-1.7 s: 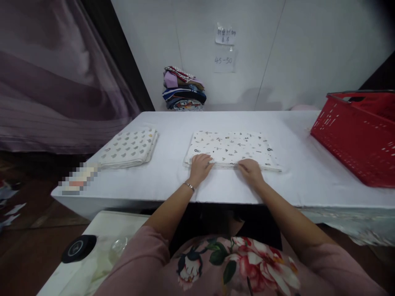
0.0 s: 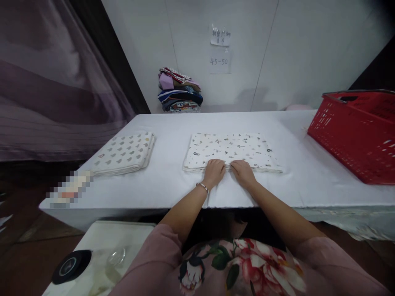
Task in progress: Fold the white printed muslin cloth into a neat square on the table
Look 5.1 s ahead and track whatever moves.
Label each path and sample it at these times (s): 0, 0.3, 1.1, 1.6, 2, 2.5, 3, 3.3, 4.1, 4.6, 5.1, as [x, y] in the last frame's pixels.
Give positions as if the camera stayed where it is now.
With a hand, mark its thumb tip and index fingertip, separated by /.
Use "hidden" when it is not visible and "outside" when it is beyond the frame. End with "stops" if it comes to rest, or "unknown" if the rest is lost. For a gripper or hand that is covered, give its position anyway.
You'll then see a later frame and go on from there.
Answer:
left hand: [224, 168]/[225, 169] [224, 168]/[225, 170] [226, 169]/[228, 169] [226, 168]/[227, 169] [227, 167]/[228, 169] [218, 169]/[220, 167] [214, 169]/[217, 168] [213, 169]/[215, 167] [188, 166]/[189, 170] [199, 169]/[203, 169] [192, 169]/[196, 166]
right hand: [231, 167]/[229, 165] [233, 167]/[229, 165] [233, 167]/[230, 167] [232, 168]/[229, 167] [232, 168]/[229, 166] [233, 168]/[231, 166] [229, 168]/[224, 164] [225, 168]/[222, 166] stops

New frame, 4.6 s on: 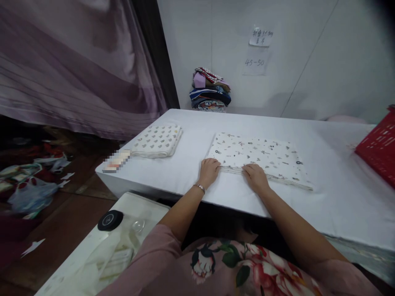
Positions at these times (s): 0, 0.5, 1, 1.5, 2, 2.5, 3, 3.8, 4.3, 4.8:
white muslin cloth with small colorful prints: [257, 158] [256, 157] [257, 157] [256, 157] [255, 158] [256, 158] [255, 157] [249, 154] stops
left hand: [219, 167]/[222, 167] [211, 165]/[216, 163] [212, 164]/[215, 164] [211, 165]/[215, 165] [211, 167]/[214, 168] [213, 169]/[214, 167] [227, 165]/[227, 163] [235, 171]/[238, 164] stops
right hand: [244, 171]/[241, 169] [244, 171]/[241, 169] [244, 171]/[241, 169] [244, 171]/[241, 168] [244, 171]/[241, 169] [244, 171]/[241, 169] [243, 171]/[240, 170] [314, 183]/[308, 181] [303, 180]/[310, 187] [302, 181]/[307, 188]

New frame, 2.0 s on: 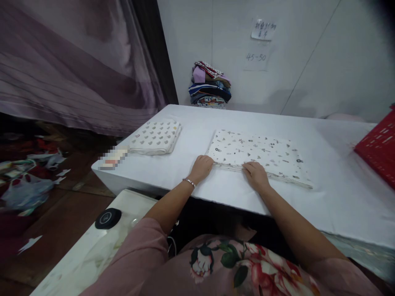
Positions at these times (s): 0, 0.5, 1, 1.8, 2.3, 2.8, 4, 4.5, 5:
white muslin cloth with small colorful prints: [256, 155] [257, 156] [256, 155] [249, 152] [249, 152] [249, 152] [255, 153] stops
left hand: [211, 164]/[214, 165] [213, 166]/[214, 164] [227, 163]/[227, 160] [235, 168]/[239, 161] [235, 168]/[239, 161] [236, 169]/[239, 162] [215, 157]/[215, 152] [208, 158]/[207, 160] [208, 159]/[207, 161]
right hand: [244, 169]/[242, 166] [245, 169]/[241, 167] [243, 169]/[240, 168] [314, 181]/[308, 179] [303, 178]/[310, 185] [302, 179]/[306, 186] [278, 167]/[277, 160] unknown

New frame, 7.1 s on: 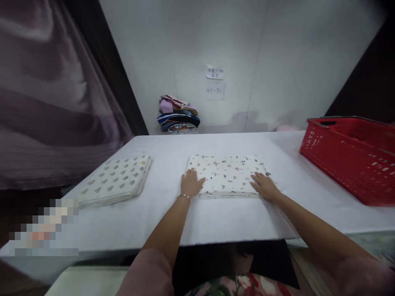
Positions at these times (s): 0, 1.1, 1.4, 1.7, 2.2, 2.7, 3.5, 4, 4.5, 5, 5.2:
left hand: [203, 178]/[196, 171] [207, 162]/[201, 157] [202, 162]/[195, 158] [203, 162]/[196, 158] [212, 161]/[207, 155] [215, 162]/[210, 158] [203, 174]/[199, 168] [191, 181]/[186, 176] [193, 184]/[186, 184] unknown
right hand: [252, 183]/[251, 177] [249, 167]/[251, 162] [249, 166]/[251, 162] [237, 162]/[239, 156] [236, 162]/[239, 157] [218, 162]/[221, 157] [259, 179]/[258, 173] [274, 186]/[276, 178] [272, 188]/[276, 190] [273, 184]/[276, 188] [274, 186]/[278, 189]

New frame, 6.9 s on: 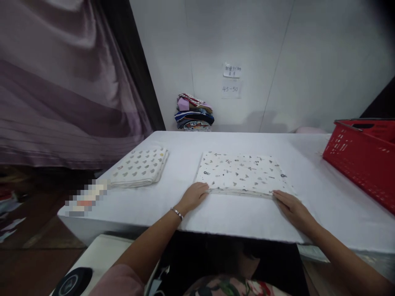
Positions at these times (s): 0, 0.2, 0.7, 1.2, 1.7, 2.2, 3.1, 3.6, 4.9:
left hand: [207, 192]/[211, 188] [204, 180]/[206, 179] [192, 186]/[194, 184] [195, 188]/[196, 187] [195, 187]/[196, 188] [195, 187]/[195, 189] [195, 188]/[198, 187] [195, 191]/[196, 191] [195, 188]/[197, 188]
right hand: [278, 202]/[269, 193] [273, 198]/[265, 190] [237, 192]/[233, 190] [199, 187]/[197, 188] [202, 183]/[199, 185] [199, 189]/[197, 189] [199, 188]/[198, 190] [203, 184]/[202, 184] [200, 188]/[198, 189]

